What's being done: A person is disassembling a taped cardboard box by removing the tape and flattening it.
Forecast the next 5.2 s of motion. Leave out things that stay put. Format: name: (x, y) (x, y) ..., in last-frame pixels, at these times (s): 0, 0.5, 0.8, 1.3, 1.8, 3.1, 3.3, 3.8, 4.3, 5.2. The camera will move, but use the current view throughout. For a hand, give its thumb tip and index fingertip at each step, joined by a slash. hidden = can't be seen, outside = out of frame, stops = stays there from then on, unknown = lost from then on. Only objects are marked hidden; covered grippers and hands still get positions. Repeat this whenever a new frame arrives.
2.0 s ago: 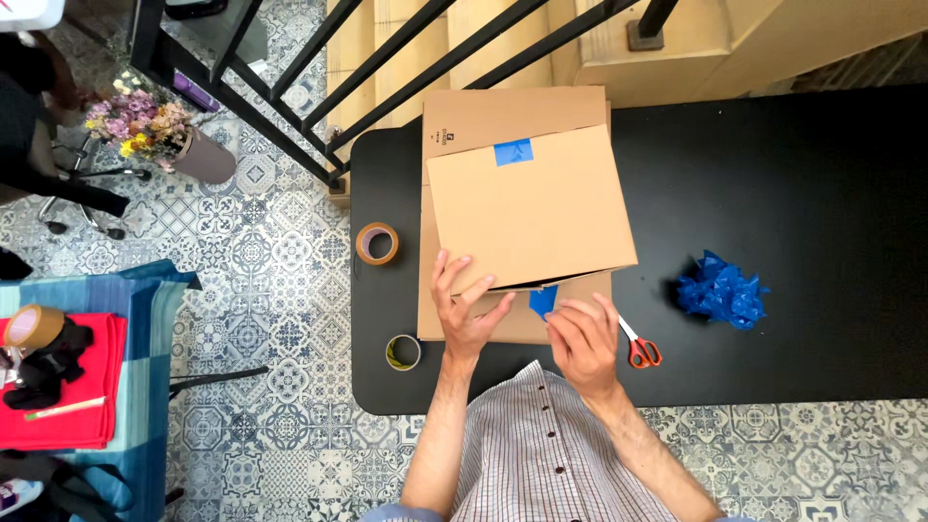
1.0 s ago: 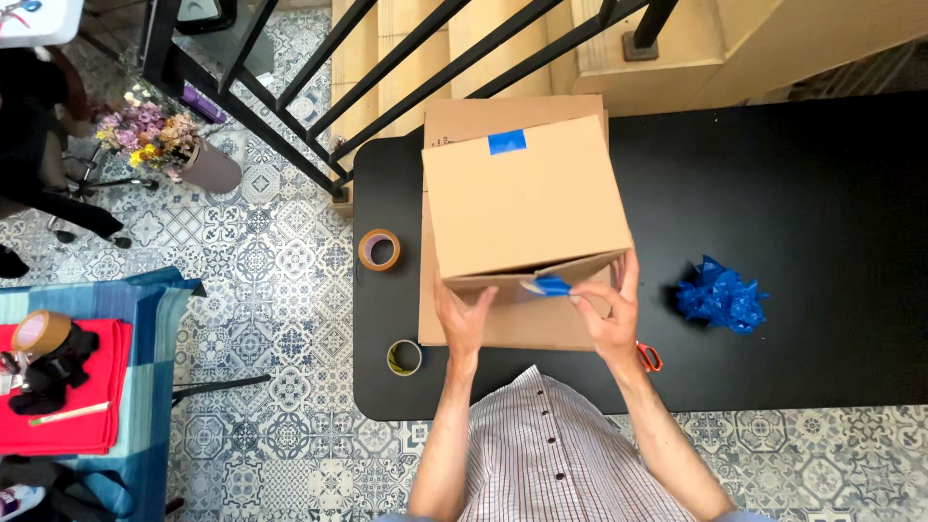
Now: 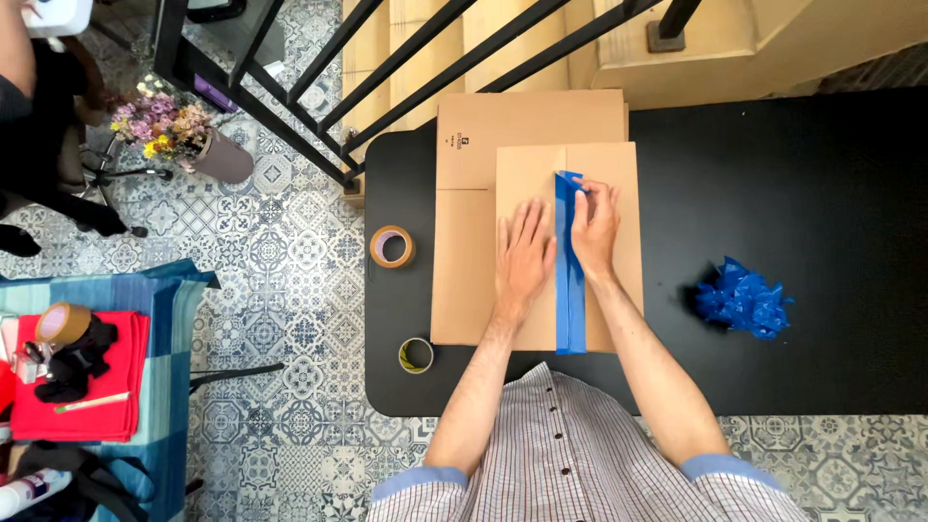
strip of blue tape: (570, 258) (572, 262) (570, 264) (570, 264) (571, 276) (568, 312) (566, 321) (570, 343) (572, 360) (713, 305)
left hand: (554, 238)/(549, 205) (553, 237)/(549, 204) (552, 236)/(547, 203) (549, 236)/(546, 203) (542, 241)/(546, 205) (570, 255)/(546, 214) stops
right hand: (578, 191)/(580, 191) (590, 205)/(591, 203) (594, 220)/(598, 218) (615, 231)/(617, 228) (619, 251)/(622, 251) (554, 319)/(582, 299) (565, 296)/(573, 296) (576, 358)/(588, 369) (580, 383)/(595, 397) (735, 311)/(752, 307)

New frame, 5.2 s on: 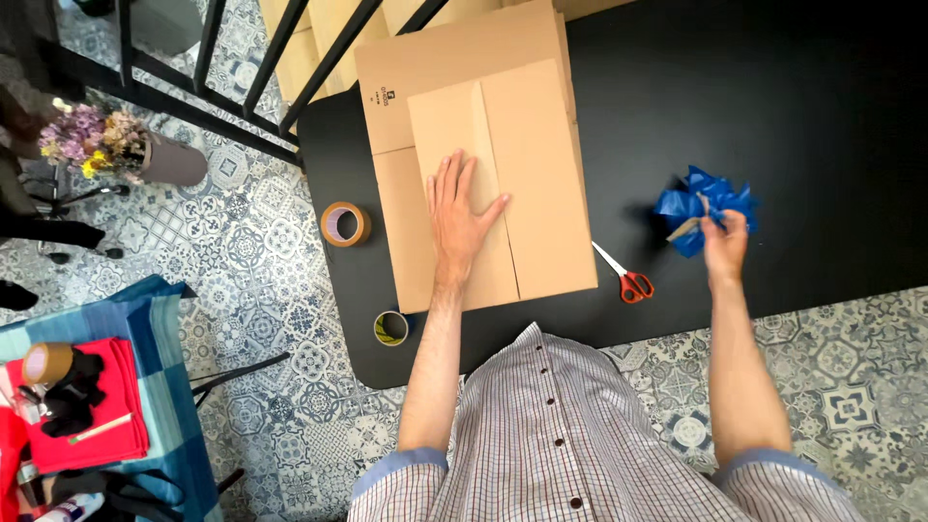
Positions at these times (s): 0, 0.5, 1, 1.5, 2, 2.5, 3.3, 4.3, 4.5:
cardboard box: (502, 184) (500, 183) (501, 186) (507, 190) (502, 187) (522, 186) (493, 184) (504, 167) (510, 168)
strip of blue tape: (682, 215) (705, 202) hidden hidden hidden hidden hidden hidden hidden
crumpled wad of blue tape: (710, 207) (712, 200) (677, 216) stops
left hand: (505, 198)/(474, 160) (504, 196)/(472, 158) (503, 197)/(473, 161) (518, 212)/(464, 170) (515, 229)/(462, 188) (516, 230)/(466, 186) (524, 298)/(531, 263) (517, 252)/(498, 230) (516, 251)/(498, 228)
right hand: (705, 217)/(721, 209) (705, 211)/(712, 199) (700, 204)/(711, 203) (728, 185)/(719, 176) (519, 303)/(524, 234) (633, 272)/(632, 227) (588, 286)/(577, 268) (500, 88)/(505, 39) (515, 213)/(523, 220)

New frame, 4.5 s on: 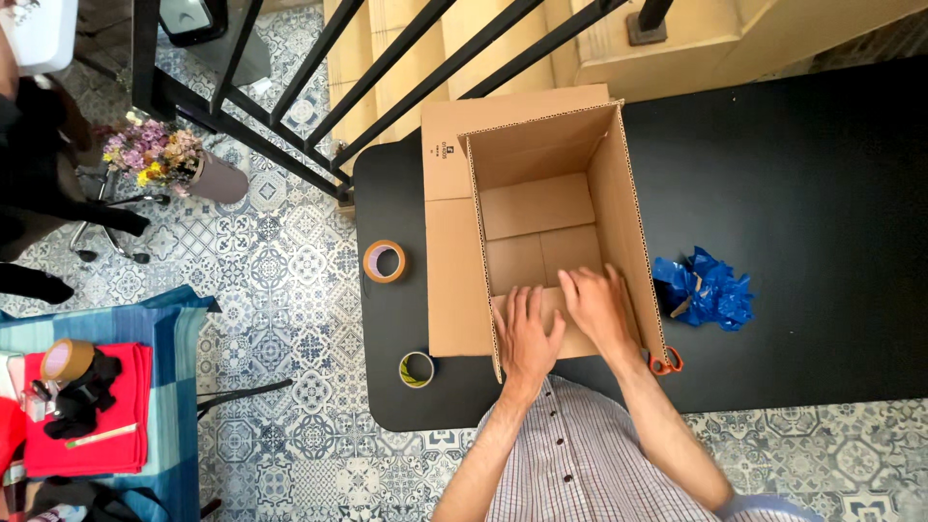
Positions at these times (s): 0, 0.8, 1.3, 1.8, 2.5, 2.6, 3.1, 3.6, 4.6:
cardboard box: (561, 236) (569, 246) (566, 239) (576, 213) (553, 213) stops
strip of blue tape: hidden hidden hidden (589, 367) (589, 367) (589, 367) (542, 346) (544, 344) (547, 362)
left hand: (555, 314)/(540, 290) (560, 387)/(564, 375) (464, 339)/(468, 322) (481, 326)/(490, 309) (463, 315)/(457, 279) (464, 317)/(471, 285) (467, 322)/(476, 292) (470, 323)/(479, 291) (532, 342)/(474, 286)
right hand: (557, 277)/(562, 284) (589, 369)/(586, 368) (652, 315)/(637, 304) (669, 299)/(649, 283) (597, 317)/(586, 297) (560, 320)/(547, 300) (553, 306)/(539, 302) (555, 306)/(545, 291) (562, 317)/(560, 313)

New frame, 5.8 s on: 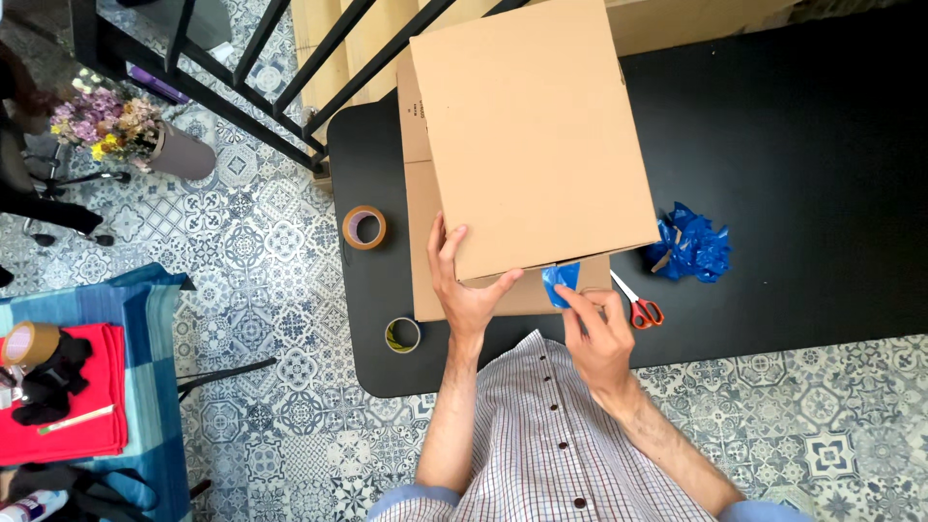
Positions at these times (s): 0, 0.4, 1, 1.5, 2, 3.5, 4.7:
cardboard box: (531, 138) (534, 135) (531, 135) (523, 133) (519, 187) (530, 126) (530, 118)
strip of blue tape: (560, 283) (565, 288) (574, 285) (572, 272) (541, 223) (519, 193) (568, 293)
left hand: (525, 272)/(463, 226) (527, 270)/(465, 225) (520, 273)/(454, 222) (497, 270)/(440, 240) (463, 189)/(410, 178) (479, 118)/(457, 87) (538, 138)/(497, 97)
right hand: (575, 296)/(561, 292) (571, 305)/(560, 305) (582, 292)/(593, 289) (600, 272)/(606, 275) (605, 177)/(617, 163) (540, 176)/(555, 90) (583, 336)/(581, 329)

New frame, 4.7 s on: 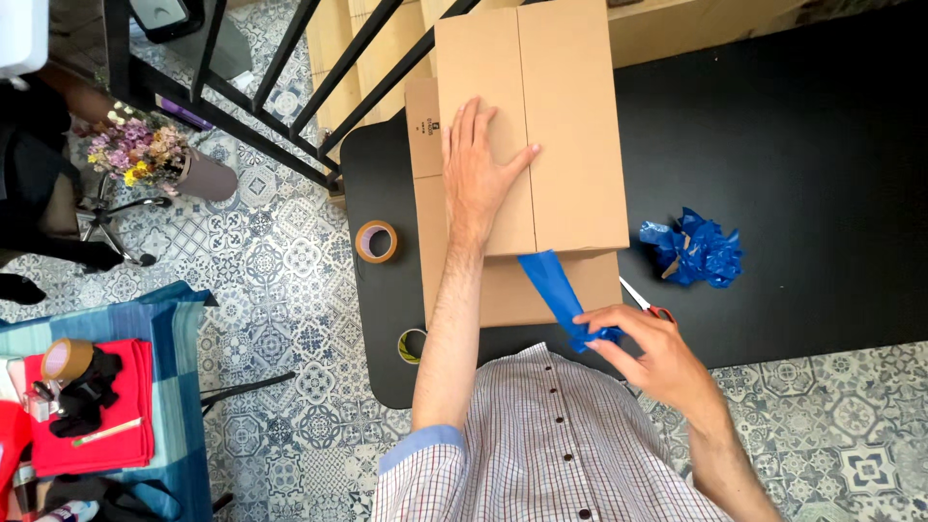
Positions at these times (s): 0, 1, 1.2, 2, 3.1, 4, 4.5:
cardboard box: (531, 130) (537, 130) (536, 129) (532, 132) (536, 131) (554, 132) (546, 128)
strip of blue tape: (561, 299) (706, 248) hidden hidden hidden hidden hidden
crumpled wad of blue tape: (695, 248) (717, 247) (720, 237) (655, 266) stops
left hand: (539, 149)/(497, 112) (538, 152)/(499, 114) (536, 150)/(499, 115) (534, 152)/(498, 118) (543, 164)/(474, 108) (432, 124)/(421, 130) (495, 201)/(518, 159)
right hand: (589, 342)/(587, 335) (726, 271)/(724, 262) (718, 268)/(718, 259) (745, 251)/(723, 241) (633, 226)/(641, 169) (676, 209)/(672, 190) (660, 256)/(634, 238)

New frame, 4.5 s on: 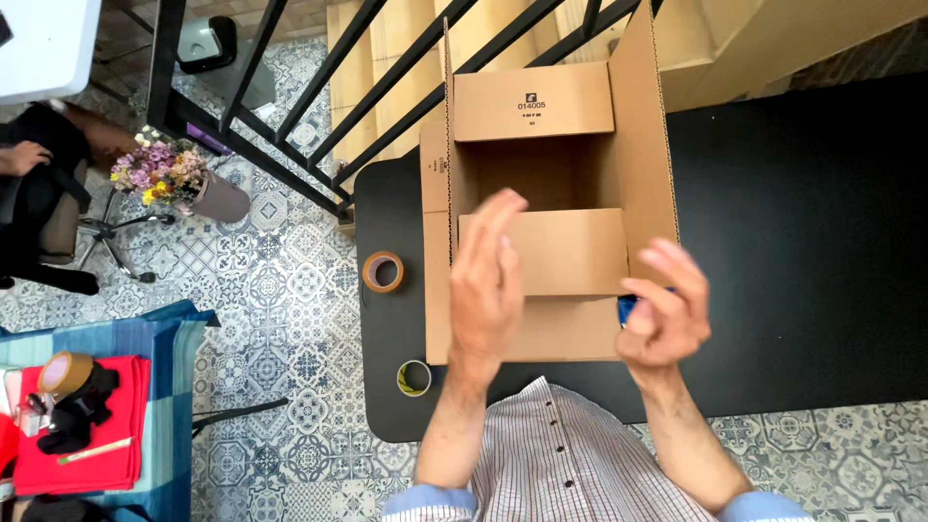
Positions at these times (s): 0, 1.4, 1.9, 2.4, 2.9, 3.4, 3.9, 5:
cardboard box: (548, 177) (557, 156) (550, 166) (541, 158) (489, 219) (472, 234) (511, 243) (521, 246)
left hand: (499, 240)/(522, 203) (525, 232)/(515, 221) (532, 331)/(533, 323) (490, 288)/(428, 254) (507, 259)/(489, 223) (489, 310)/(487, 268) (428, 311)/(420, 295) (567, 377)/(571, 373)
right hand: (650, 297)/(627, 280) (539, 223)/(546, 222) (568, 320)/(569, 322) (690, 286)/(701, 233) (565, 351)/(566, 314) (503, 429)/(504, 345) (609, 346)/(641, 331) (633, 437)/(623, 430)

